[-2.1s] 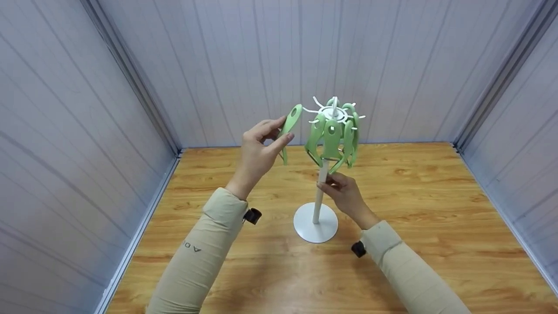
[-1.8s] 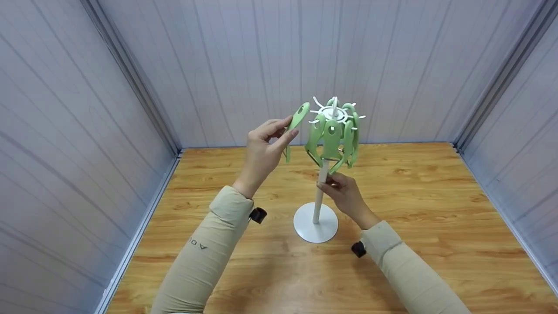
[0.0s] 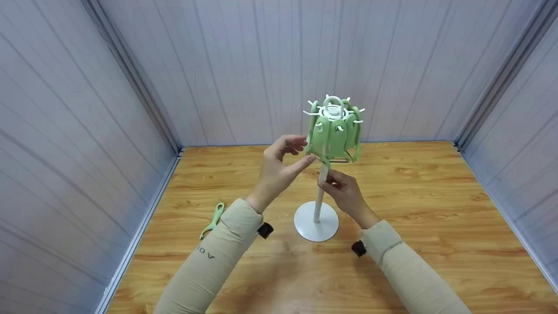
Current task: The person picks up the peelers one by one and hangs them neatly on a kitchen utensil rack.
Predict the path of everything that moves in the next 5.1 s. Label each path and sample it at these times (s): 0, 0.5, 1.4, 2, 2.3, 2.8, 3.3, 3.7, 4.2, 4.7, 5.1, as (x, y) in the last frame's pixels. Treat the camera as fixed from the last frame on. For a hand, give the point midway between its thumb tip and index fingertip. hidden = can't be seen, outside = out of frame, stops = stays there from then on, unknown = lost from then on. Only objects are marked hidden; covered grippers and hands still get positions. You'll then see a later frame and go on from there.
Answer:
left hand: (307, 147) (282, 161) (264, 175) (254, 180) (248, 181) (241, 184) (238, 189) (235, 191) (231, 192) (225, 197) (223, 201)

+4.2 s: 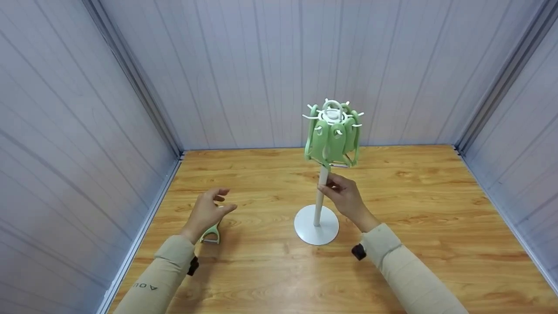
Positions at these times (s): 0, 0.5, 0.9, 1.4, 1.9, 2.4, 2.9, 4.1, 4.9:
green peeler: (214, 228) (214, 228) (214, 228) (218, 223) (218, 221) (216, 222) (217, 221) (220, 217) (232, 205)
left hand: (231, 196) (225, 200) (223, 204) (218, 208) (216, 214) (217, 221) (216, 223) (218, 216) (231, 202)

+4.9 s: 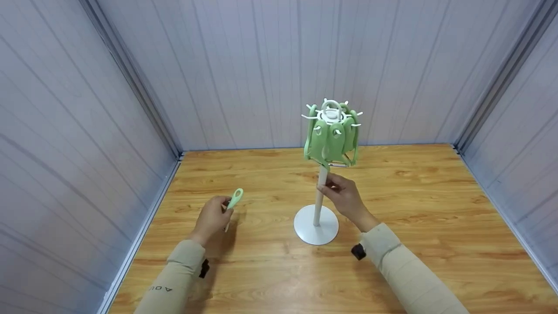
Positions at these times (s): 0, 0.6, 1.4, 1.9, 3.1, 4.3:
green peeler: (232, 206) (241, 196) (256, 184) (262, 173) (274, 151) (296, 133)
left hand: (231, 203) (241, 194) (255, 181) (262, 170) (273, 147) (294, 131)

